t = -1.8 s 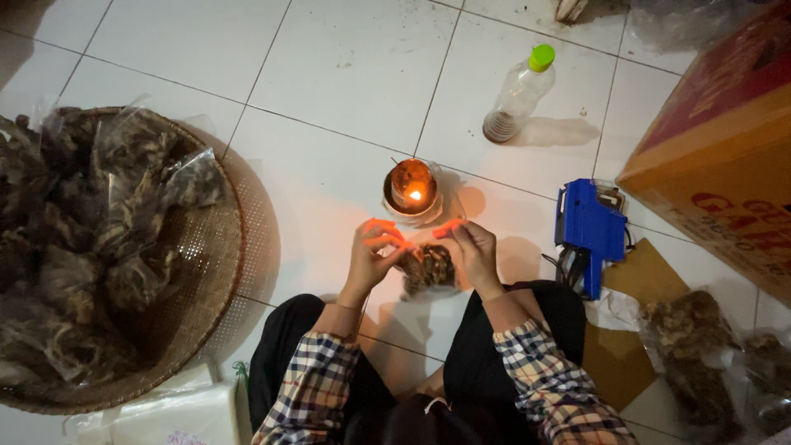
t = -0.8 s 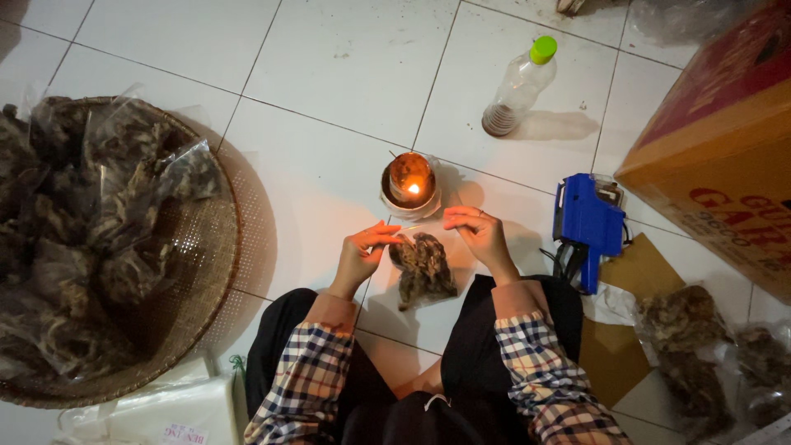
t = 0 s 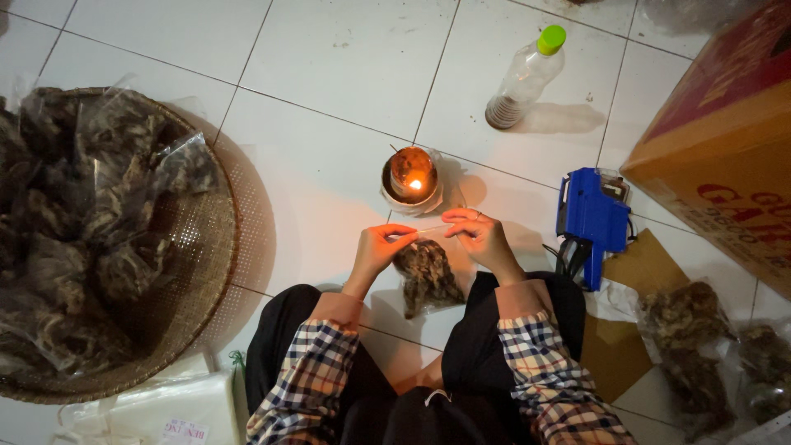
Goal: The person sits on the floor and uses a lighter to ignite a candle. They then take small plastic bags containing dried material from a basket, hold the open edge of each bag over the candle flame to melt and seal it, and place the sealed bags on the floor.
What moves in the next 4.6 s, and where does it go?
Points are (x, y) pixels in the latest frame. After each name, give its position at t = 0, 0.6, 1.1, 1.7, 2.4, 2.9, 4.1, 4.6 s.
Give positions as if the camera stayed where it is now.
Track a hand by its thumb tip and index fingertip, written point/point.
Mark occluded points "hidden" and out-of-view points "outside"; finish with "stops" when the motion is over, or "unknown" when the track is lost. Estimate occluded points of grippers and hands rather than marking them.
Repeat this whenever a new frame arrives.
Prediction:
small clear bag of dried material: (428, 271) (425, 260) (421, 236) (421, 230) (420, 229) (416, 230) (412, 236) (408, 237)
left hand: (412, 236)/(411, 233) (418, 228)/(415, 224) (413, 203)/(407, 199) (410, 196)/(405, 194) (404, 202)/(399, 199) (402, 205)/(397, 204) (395, 218)/(391, 216) (391, 219)/(388, 218)
right hand: (458, 230)/(451, 232) (427, 227)/(427, 222) (427, 204)/(431, 199) (426, 194)/(433, 192) (428, 193)/(433, 192) (425, 195)/(432, 192) (425, 196)/(429, 197) (423, 195)/(424, 195)

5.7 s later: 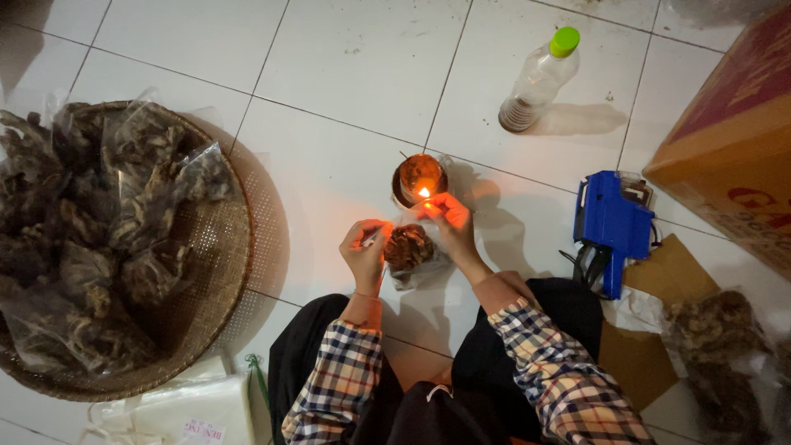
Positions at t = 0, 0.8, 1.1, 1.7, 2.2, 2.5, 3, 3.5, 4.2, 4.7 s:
small clear bag of dried material: (410, 250) (410, 252) (419, 248) (432, 252) (436, 242) (438, 237) (437, 234) (442, 234) stops
left hand: (386, 226)/(383, 226) (387, 227)/(383, 227) (402, 226)/(398, 225) (421, 235)/(420, 230) (417, 222)/(412, 218) (415, 215)/(411, 214) stops
right hand: (429, 206)/(426, 208) (431, 207)/(427, 209) (444, 206)/(444, 202) (466, 223)/(466, 219) (454, 211)/(453, 211) (457, 201)/(456, 205) (455, 198)/(453, 200) (463, 198)/(462, 201) (471, 198)/(470, 199) (477, 197)/(475, 199)

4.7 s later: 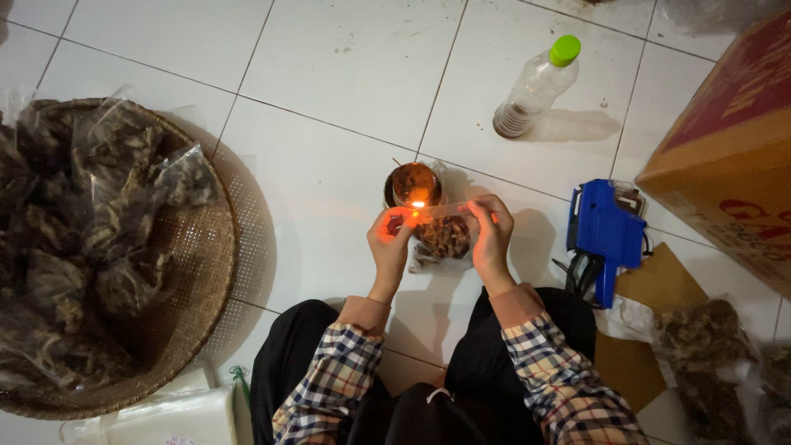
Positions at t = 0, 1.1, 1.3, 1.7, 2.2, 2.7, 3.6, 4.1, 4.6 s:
small clear bag of dried material: (442, 237) (449, 235) (449, 235) (453, 235) (452, 246) (462, 262) (651, 358) (730, 398) (744, 427)
small clear bag of dried material: (58, 284) (58, 284) (58, 284) (58, 284) (58, 284) (58, 284) (58, 284) (64, 291) (106, 302)
left hand: (414, 216)/(410, 214) (414, 217)/(415, 213) (415, 217)/(415, 213) (417, 216)/(418, 212) (428, 224)/(429, 219) (431, 237)/(429, 234) (128, 312)/(80, 313) (65, 302)/(70, 312) (92, 333)/(80, 342)
right hand: (474, 203)/(472, 205) (488, 205)/(485, 208) (490, 206)/(487, 207) (493, 206)/(490, 207) (469, 208)/(483, 198) (479, 234)/(481, 234) unknown

